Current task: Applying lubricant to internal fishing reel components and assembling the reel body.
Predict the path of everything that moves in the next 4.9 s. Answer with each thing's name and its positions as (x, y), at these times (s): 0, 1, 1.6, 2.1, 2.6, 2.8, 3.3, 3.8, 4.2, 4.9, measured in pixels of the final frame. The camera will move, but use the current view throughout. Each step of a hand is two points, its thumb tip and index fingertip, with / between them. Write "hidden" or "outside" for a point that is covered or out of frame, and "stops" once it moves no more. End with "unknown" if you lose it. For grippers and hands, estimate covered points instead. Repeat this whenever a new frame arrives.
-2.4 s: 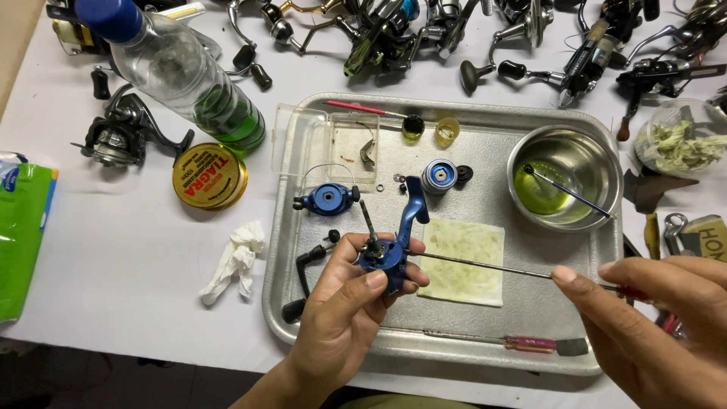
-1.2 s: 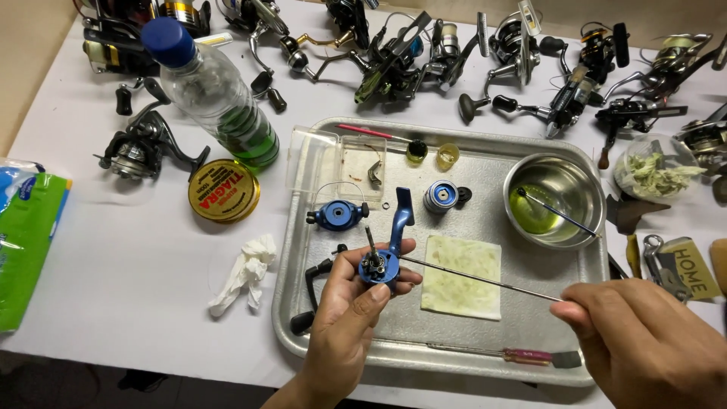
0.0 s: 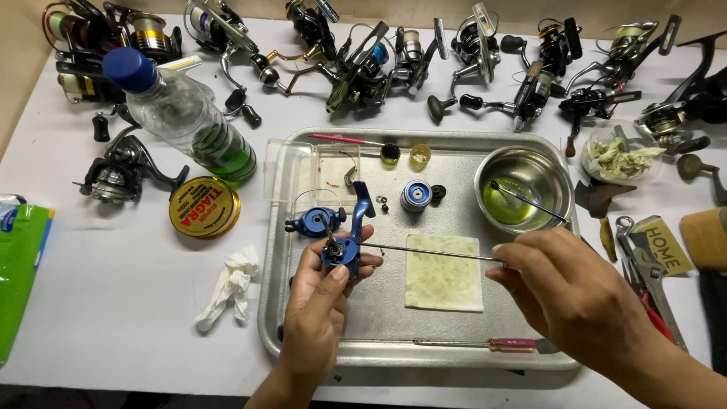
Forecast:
blue fishing reel body: (343, 250) (249, 247) (249, 256) (337, 252) (364, 251) (363, 251) (362, 247) (363, 244) (366, 246) (375, 249)
long screwdriver with red and clear handle: (460, 256) (400, 243) (377, 246) (407, 240) (393, 244) (399, 240) (393, 239) (404, 235) (474, 223) (486, 247)
tiny dark screw: (383, 252) (383, 252) (379, 262) (375, 273) hidden hidden hidden hidden hidden hidden
left hand: (341, 270)/(349, 239) (247, 272)/(245, 234) (230, 282)/(243, 242) (320, 269)/(339, 237) (356, 268)/(359, 252) (358, 267)/(361, 252) (364, 267)/(358, 253) (364, 261)/(368, 247) (348, 253)/(367, 245) (358, 255)/(373, 248)
right hand: (491, 275)/(504, 255) (417, 257)/(411, 245) (384, 247)/(391, 242) (381, 272)/(375, 270) (376, 266)/(373, 255) (374, 263)/(374, 254) (379, 259)/(383, 250) (378, 258)/(383, 240) (488, 233)/(460, 212) (522, 238)/(504, 227)

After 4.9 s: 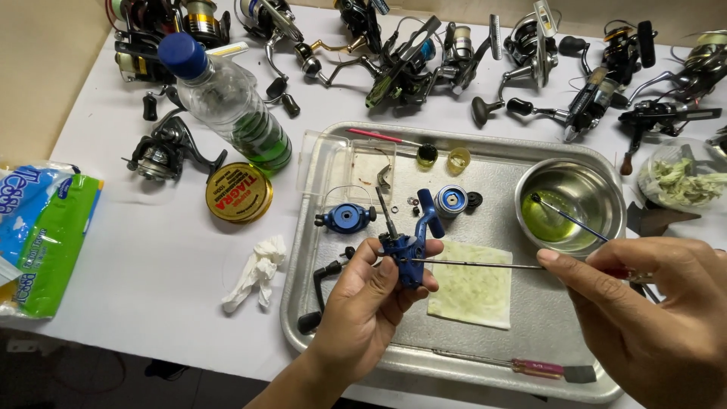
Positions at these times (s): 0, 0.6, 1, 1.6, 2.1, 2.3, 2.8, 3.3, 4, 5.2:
blue fishing reel body: (408, 254) (397, 247) (399, 247) (398, 248) (397, 251) (389, 245) (391, 249) (391, 254) (394, 263) (399, 257)
long screwdriver with red and clear handle: (528, 267) (535, 275) (541, 278) (539, 277) (538, 274) (531, 278) (525, 294) (520, 300) (545, 294) (535, 292)
left hand: (390, 258)/(406, 252) (389, 264)/(396, 252) (392, 265)/(396, 255) (390, 264)/(395, 254) (389, 269)/(393, 259) (380, 264)/(386, 249) (382, 270)/(383, 258) (379, 271)/(387, 261) (371, 270)/(401, 251) (386, 272)/(394, 268)
right hand: (570, 262)/(551, 248) (590, 294)/(593, 259) (599, 295)/(589, 272) (598, 291)/(587, 271) (587, 286)/(589, 269) (571, 301)/(572, 266) (590, 307)/(556, 284) (553, 316)/(538, 294) (595, 307)/(573, 281) (579, 318)/(555, 288)

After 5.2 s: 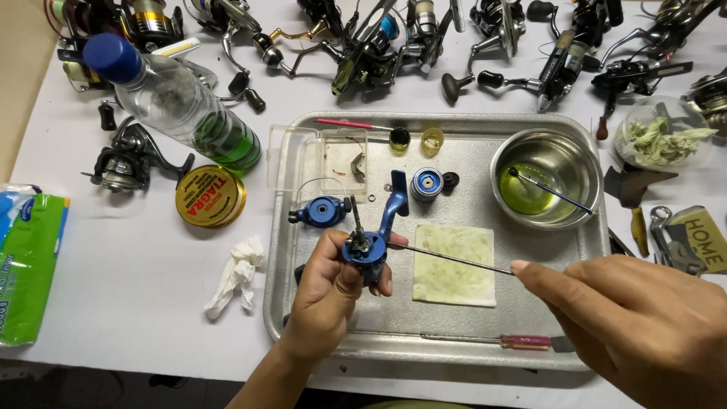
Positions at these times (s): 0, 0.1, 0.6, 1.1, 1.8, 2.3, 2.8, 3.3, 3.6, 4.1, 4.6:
blue fishing reel body: (368, 249) (359, 244) (320, 251) (392, 270) (412, 215) (415, 194) (420, 206) (405, 194) (403, 186) (408, 193) (439, 218)
long screwdriver with red and clear handle: (507, 272) (507, 259) (447, 287) (438, 286) (438, 286) (438, 286) (438, 286) (432, 278) (439, 302) (451, 311) (451, 311)
stained yellowish square cloth: (454, 265) (454, 265) (454, 265) (454, 265) (454, 265) (452, 262) (450, 264) (445, 261) (445, 261) (448, 269) (456, 281)
left hand: (355, 267)/(366, 261) (341, 258)/(357, 248) (290, 257)/(333, 231) (362, 259)/(401, 268) (393, 220)/(393, 206) (396, 200)/(384, 195) (404, 211)/(395, 203) (388, 204)/(378, 192) (384, 201)/(379, 185) (392, 205)/(381, 192) (422, 234)/(410, 218)
right hand: (552, 294)/(527, 266) (530, 275)/(519, 250) (476, 295)/(466, 277) (493, 269)/(448, 224) (538, 198)/(489, 186) (477, 263)/(476, 239) (480, 256)/(482, 254) (460, 280)/(469, 270) (463, 294)/(461, 285) (473, 289)/(453, 260) (528, 211)/(486, 198)

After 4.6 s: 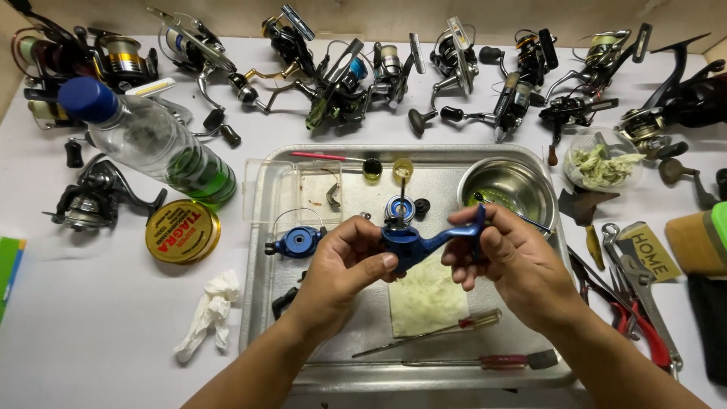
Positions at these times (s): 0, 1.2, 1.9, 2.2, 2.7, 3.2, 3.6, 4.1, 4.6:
blue fishing reel body: (410, 244) (449, 259) (437, 276) (433, 279) (435, 279) (464, 247) (469, 244) (462, 251) (457, 255)
black reel crank handle: (278, 304) (278, 304) (278, 304) (278, 304) (278, 304) (278, 304) (278, 304) (287, 302) (311, 321)
left hand: (394, 260)/(383, 245) (317, 238)/(312, 267) (401, 264)/(391, 254) (411, 276)/(397, 260) (409, 273)/(394, 262) (196, 252)/(194, 258) (280, 298)/(280, 286) (291, 311)/(284, 302) (302, 317)/(313, 287)
right hand: (489, 234)/(452, 224) (524, 243)/(496, 250) (513, 252)/(483, 258) (503, 249)/(473, 259) (499, 245)/(476, 262) (539, 247)/(526, 257) (547, 246)/(529, 255) (536, 249)/(520, 258) (535, 248)/(518, 261)

